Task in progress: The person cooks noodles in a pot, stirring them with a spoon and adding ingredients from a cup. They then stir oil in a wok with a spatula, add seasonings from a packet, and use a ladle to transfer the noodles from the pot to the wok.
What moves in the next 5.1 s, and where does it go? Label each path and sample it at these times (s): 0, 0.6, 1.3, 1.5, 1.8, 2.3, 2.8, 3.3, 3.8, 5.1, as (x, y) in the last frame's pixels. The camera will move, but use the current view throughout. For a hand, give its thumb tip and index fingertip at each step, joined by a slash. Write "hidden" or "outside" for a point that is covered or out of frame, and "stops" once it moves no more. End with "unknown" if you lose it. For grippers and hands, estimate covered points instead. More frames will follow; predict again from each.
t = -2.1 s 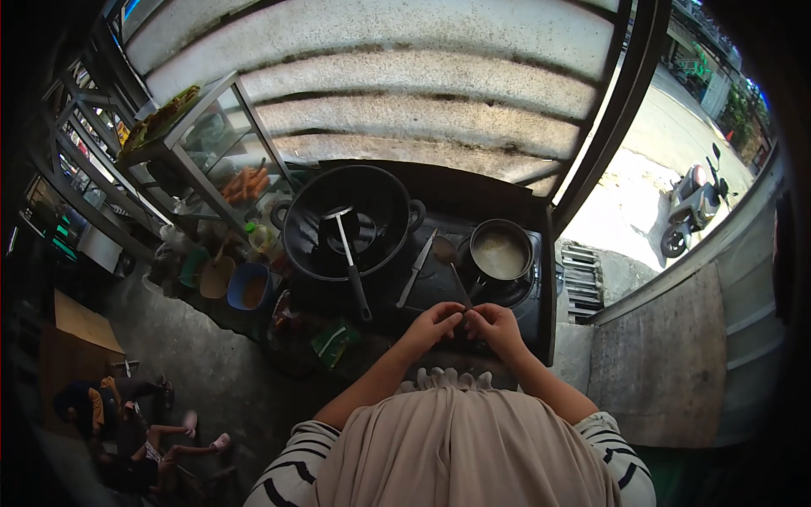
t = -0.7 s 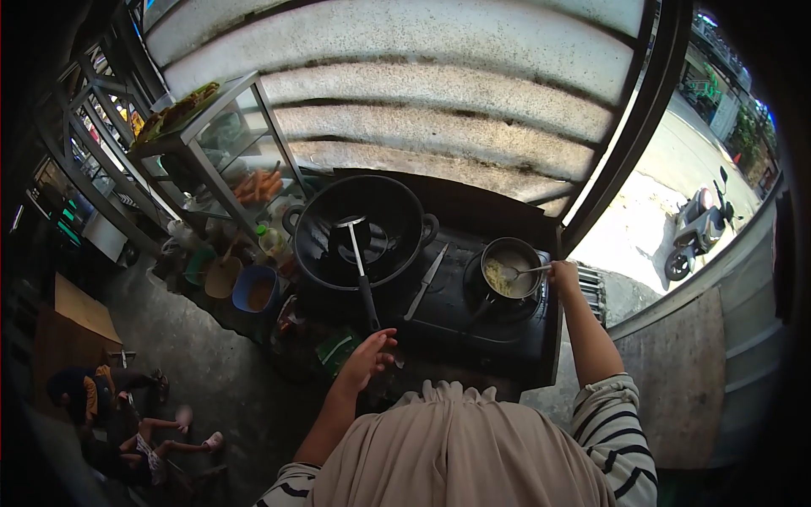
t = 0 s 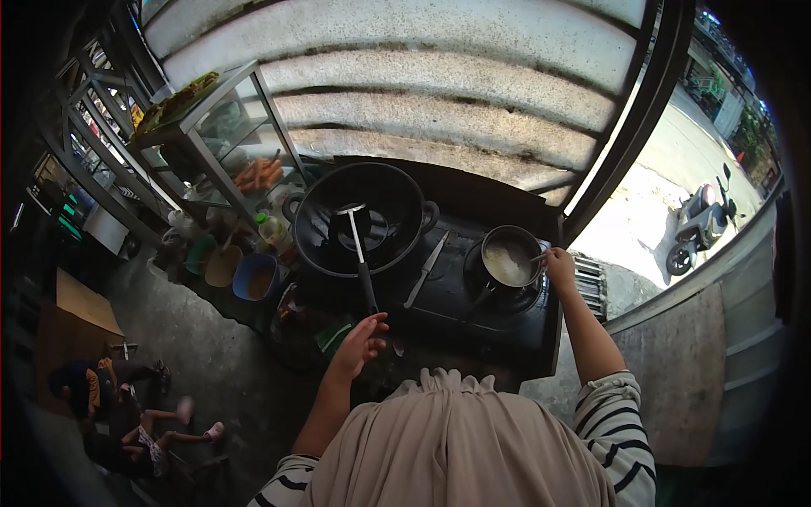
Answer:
metal spoon: (531, 260) (548, 247) (546, 262) (598, 285) (601, 304) (529, 356) (534, 346) (566, 329) (589, 301) (522, 260)
left hand: (372, 321)/(382, 317) (375, 326)/(389, 330) (420, 349)/(427, 354) (400, 349)/(408, 352) (348, 341)/(358, 345) (309, 344)/(320, 347) (298, 343)/(310, 346) (347, 347)/(358, 349) (411, 350)/(418, 351) (414, 349)/(419, 346)
right hand: (548, 249)/(546, 254) (568, 265)/(563, 253) (566, 288)/(566, 277) (637, 308)/(632, 299) (588, 350)/(594, 342) (514, 386)/(504, 387) (518, 375)/(504, 378) (554, 356)/(549, 353) (590, 332)/(583, 336) (539, 245)/(533, 255)

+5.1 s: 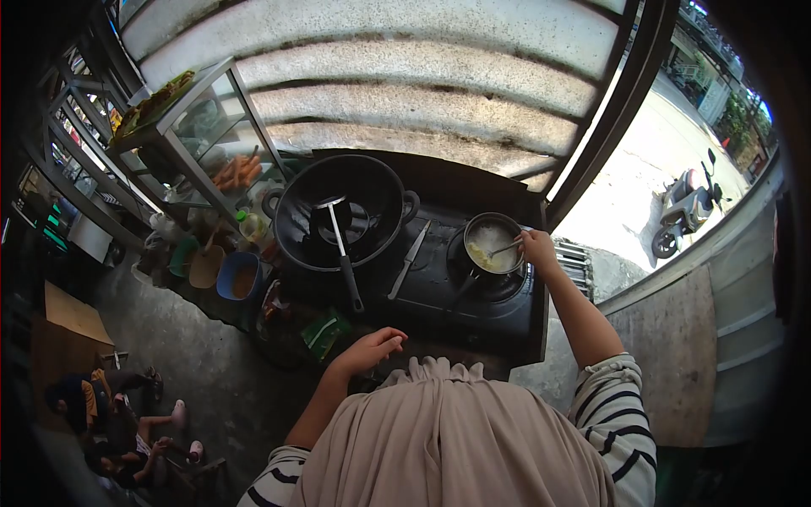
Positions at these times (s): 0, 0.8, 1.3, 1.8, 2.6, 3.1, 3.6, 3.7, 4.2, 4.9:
metal spoon: (506, 247) (527, 241) (506, 258) (522, 241) (525, 250) (503, 256) (523, 247) (529, 242) (525, 246) (508, 262)
left hand: (399, 341)/(404, 338) (406, 352)/(409, 356) (401, 352)/(404, 356) (401, 351)/(405, 353) (393, 349)/(397, 351) (396, 347)/(399, 349) (394, 350)/(397, 352) (396, 350)/(399, 351) (394, 351)/(396, 352) (393, 351)/(391, 360)
right hand: (522, 231)/(517, 241) (547, 239)/(554, 245) (527, 253)/(527, 270) (552, 247)/(552, 260) (550, 243)/(554, 254) (520, 249)/(524, 258) (548, 247)/(551, 260) (554, 245)/(555, 257) (549, 240)/(554, 251) (524, 255)/(529, 266)

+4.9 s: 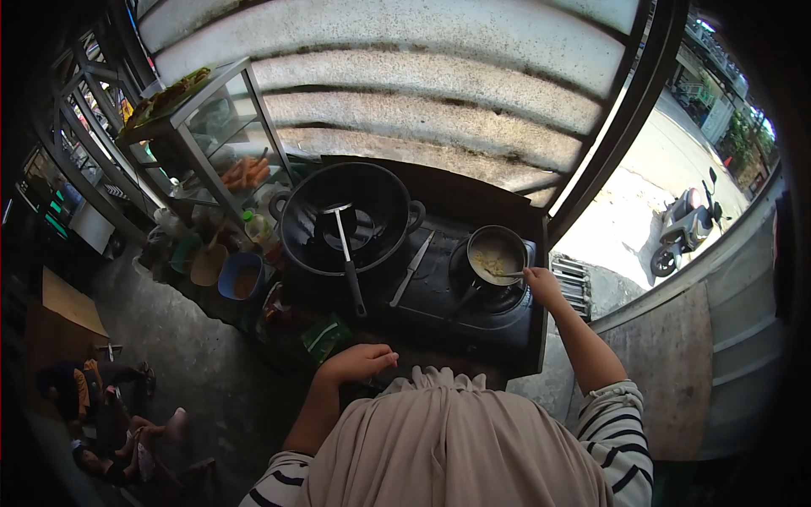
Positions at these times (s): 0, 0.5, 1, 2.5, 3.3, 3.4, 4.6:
metal spoon: (509, 274) (527, 252) (532, 269) (427, 269) (414, 274) (417, 274) (424, 279)
left hand: (395, 356)/(392, 366) (397, 357)/(391, 368) (385, 357)/(380, 367) (255, 322)/(257, 331) (247, 322)/(250, 331) (245, 322)/(249, 331) (254, 320)/(256, 329)
right hand: (525, 268)/(530, 279) (551, 253)/(556, 265) (556, 276)/(565, 285) (407, 302)/(398, 311) (403, 293)/(396, 301) (406, 293)/(398, 301) (397, 333)/(400, 339)

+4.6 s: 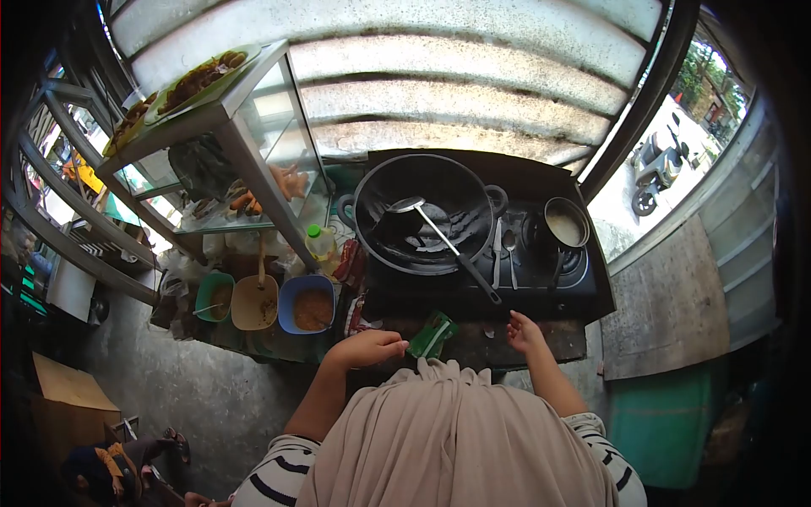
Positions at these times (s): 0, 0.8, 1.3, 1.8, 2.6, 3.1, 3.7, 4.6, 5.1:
metal spatula with black handle: (455, 252) (455, 252) (455, 252) (455, 252) (455, 252) (455, 252) (456, 258) (446, 267) (432, 270)
left hand: (407, 345)/(399, 356) (398, 349)/(396, 358) (393, 358)/(395, 359) (451, 352)/(450, 346) (542, 343)/(538, 340) (504, 319)/(499, 315) (495, 312)/(504, 309) (467, 319)/(478, 322) (451, 314)/(453, 315)
right hand: (513, 311)/(514, 316) (502, 320)/(504, 323) (501, 312)/(502, 317) (530, 320)/(528, 328) (584, 337)/(586, 341) (592, 331)/(588, 329) (593, 332)/(589, 332) (579, 326)/(574, 326) (569, 328)/(564, 328)

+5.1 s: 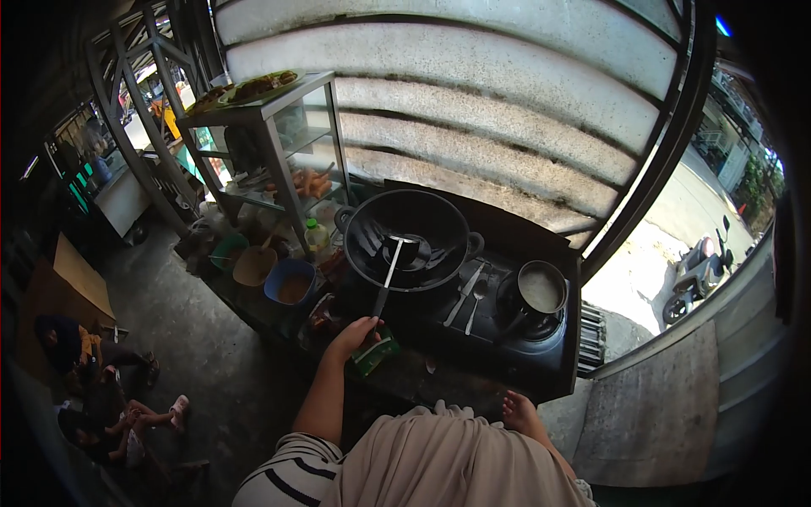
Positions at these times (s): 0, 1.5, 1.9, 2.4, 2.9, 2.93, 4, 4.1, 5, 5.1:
metal spoon: (475, 304) (475, 304) (475, 304) (472, 333) (453, 331) (453, 331) (566, 325) (569, 322) (570, 287) (566, 282)
left hand: (376, 318)/(383, 323) (323, 300)/(329, 323) (304, 302)/(311, 324) (323, 299)/(329, 319) (332, 271)/(338, 290) (335, 272)/(340, 291) (399, 319)/(403, 324) (401, 319)/(405, 323) (414, 325)/(420, 327) (407, 326)/(414, 328)
right hand: (513, 394)/(509, 392) (447, 334)/(454, 335) (461, 327)/(473, 328) (452, 341)/(461, 343) (444, 347)/(444, 347) (444, 350)/(445, 349) (571, 341)/(567, 344) (573, 335)/(570, 342) (594, 286)/(590, 288) (587, 275)/(585, 276)

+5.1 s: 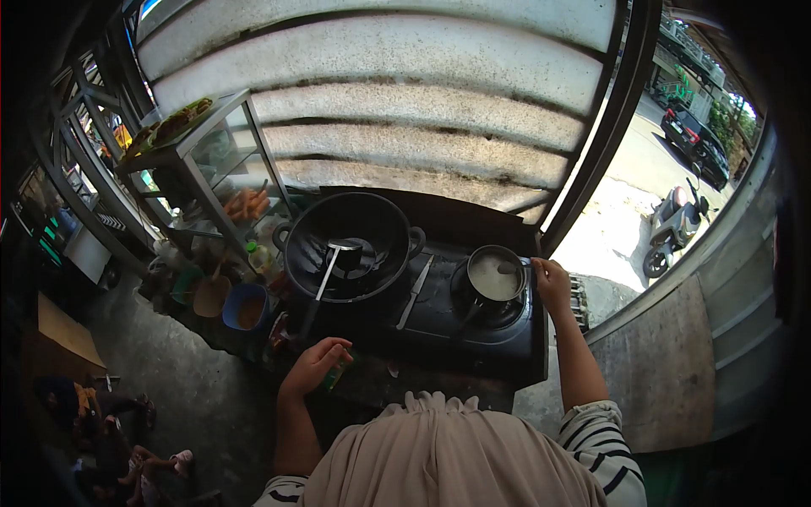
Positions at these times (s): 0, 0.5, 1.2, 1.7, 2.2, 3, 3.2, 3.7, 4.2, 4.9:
metal spoon: (518, 266) (514, 279) (522, 274) (522, 264) (509, 287) (502, 282) (512, 285) (511, 288) (527, 264) (508, 283)
left hand: (339, 346)/(350, 345) (316, 361)/(324, 362) (331, 351)/(340, 350) (329, 355)/(338, 354) (328, 356)/(338, 356) (330, 358)/(340, 356) (327, 358)/(336, 358) (332, 354)/(342, 353) (322, 352)/(332, 352) (256, 328)/(268, 328)
right hand: (538, 259)/(537, 258) (527, 271)/(531, 280) (546, 276)/(547, 287) (542, 263)/(546, 276) (529, 283)/(533, 298) (509, 288)/(519, 292) (520, 289)/(529, 295) (534, 288)/(537, 297) (547, 276)/(551, 287) (539, 299)/(529, 313)

